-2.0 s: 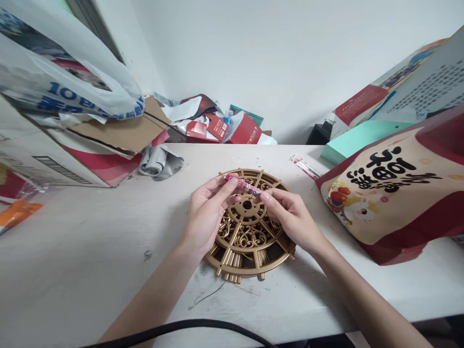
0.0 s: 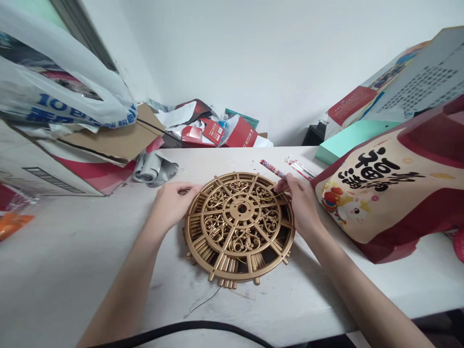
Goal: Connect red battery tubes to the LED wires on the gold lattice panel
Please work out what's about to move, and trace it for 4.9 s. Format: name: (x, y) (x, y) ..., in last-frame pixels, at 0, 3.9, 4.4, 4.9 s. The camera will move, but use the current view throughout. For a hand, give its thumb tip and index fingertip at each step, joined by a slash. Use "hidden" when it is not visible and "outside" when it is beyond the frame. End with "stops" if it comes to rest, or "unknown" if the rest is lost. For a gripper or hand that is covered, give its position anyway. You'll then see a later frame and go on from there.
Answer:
red battery tube: (274, 170) (285, 160) (283, 161) (278, 162)
round gold lattice panel: (241, 214) hidden hidden (61, 255)
right hand: (290, 173)/(278, 187) (300, 167)/(291, 179) (299, 167)/(289, 178) (295, 168)/(284, 180)

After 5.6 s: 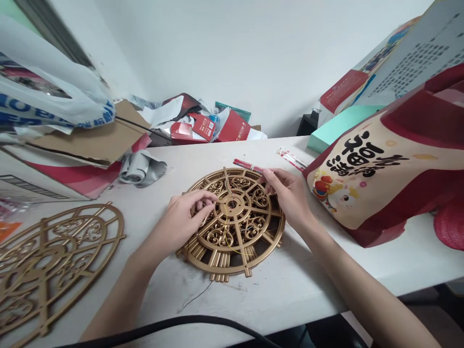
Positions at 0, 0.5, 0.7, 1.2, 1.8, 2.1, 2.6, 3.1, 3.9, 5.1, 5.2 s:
red battery tube: (249, 167) (249, 168) (250, 167) (249, 168) (246, 171) (243, 173) (234, 182) (228, 188) (228, 187) (222, 186) (216, 181)
thin LED wire: hidden (207, 205) (206, 203) (199, 198) (182, 191) (182, 188) (197, 193) hidden hidden (191, 203) (187, 201)
left hand: (217, 203)/(219, 203) (204, 203)/(215, 198) (209, 205)/(215, 193) (201, 195)/(202, 191) (176, 180)/(179, 173) (179, 180)/(185, 176) (200, 189)/(195, 184) (206, 191)/(202, 185) (207, 194)/(203, 187) (199, 187)/(191, 192) (194, 186)/(185, 190)
right hand: (266, 170)/(259, 183) (266, 171)/(260, 183) (266, 171)/(260, 184) (265, 171)/(259, 183) (262, 173)/(257, 185) (260, 175)/(255, 187) (253, 184)/(245, 184) (246, 194)/(238, 188) (246, 193)/(238, 188) (242, 200)/(244, 180) (242, 202)/(240, 190)

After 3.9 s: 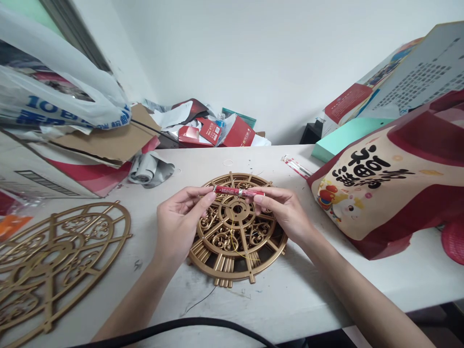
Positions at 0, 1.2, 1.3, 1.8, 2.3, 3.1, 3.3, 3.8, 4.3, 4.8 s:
red battery tube: (237, 191) (231, 190) (225, 185) (225, 183) (224, 184) (224, 185) (224, 185) (229, 188) stops
left hand: (216, 197)/(212, 190) (210, 190)/(201, 195) (204, 188)/(195, 192) (205, 188)/(196, 192) (204, 187)/(195, 191) (204, 189)/(196, 191) (204, 190)/(196, 192) (208, 190)/(201, 194) stops
right hand: (255, 198)/(246, 193) (251, 204)/(252, 185) (250, 206)/(248, 194) (240, 232)/(226, 240) (233, 234)/(227, 237) (251, 201)/(239, 203) (256, 194)/(248, 190) (260, 190)/(255, 187) (256, 194)/(252, 193) (256, 196)/(251, 192)

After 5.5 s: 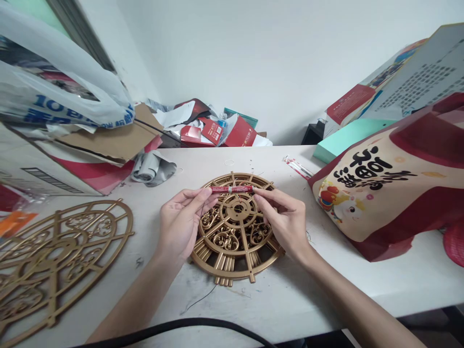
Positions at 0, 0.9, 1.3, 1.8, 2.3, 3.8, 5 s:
red battery tube: (232, 189) (229, 188) (231, 189) (233, 190) (233, 190) (276, 166) (254, 179)
left hand: (211, 192)/(204, 195) (209, 189)/(199, 195) (209, 190)/(202, 195) (212, 191)/(205, 194) (212, 191)/(205, 195) (237, 180)/(237, 180) (235, 189)/(234, 188)
right hand: (257, 199)/(252, 192) (258, 199)/(252, 195) (257, 198)/(251, 195) (256, 200)/(253, 197) (258, 197)/(255, 197) (292, 171)/(277, 188) (268, 182)/(264, 188)

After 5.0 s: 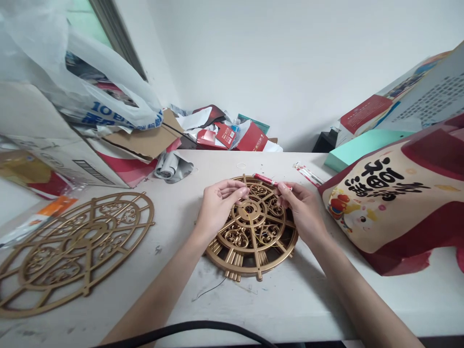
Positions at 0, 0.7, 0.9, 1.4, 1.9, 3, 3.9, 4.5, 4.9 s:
red battery tube: (267, 181) (266, 195) (262, 196) (261, 197) (263, 200) (253, 188) stops
left hand: (248, 189)/(247, 188) (253, 196)/(253, 193) (253, 196)/(254, 193) (252, 196)/(254, 193) (252, 195)/(251, 197) (236, 184)/(234, 188) stops
right hand: (280, 184)/(276, 190) (266, 201)/(257, 192) (265, 203)/(253, 188) (264, 204)/(252, 187) (261, 206)/(254, 192) (257, 186)/(257, 189) (257, 186)/(259, 189) (268, 190)/(268, 194) (269, 191)/(264, 191)

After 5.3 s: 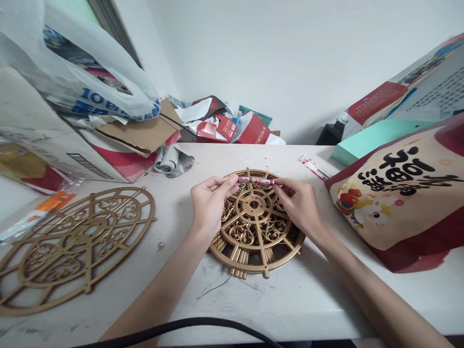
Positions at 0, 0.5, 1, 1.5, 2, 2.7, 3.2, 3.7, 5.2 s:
red battery tube: (256, 180) (256, 179) (256, 179) (257, 180) (258, 181) (258, 180) (264, 179) (310, 168) (300, 181)
left hand: (239, 177)/(235, 180) (240, 177)/(235, 181) (239, 177)/(236, 181) (241, 176)/(237, 179) (242, 179)/(239, 179) (242, 178)/(239, 180) (228, 177)/(226, 175) (218, 185)/(216, 189) (252, 203)/(250, 199)
right hand: (276, 186)/(268, 185) (275, 186)/(268, 190) (272, 187)/(266, 187) (271, 186)/(264, 185) (274, 185)/(265, 184) (272, 185)/(266, 180) (277, 180)/(272, 184) (308, 163)/(302, 175) (292, 183)/(307, 191)

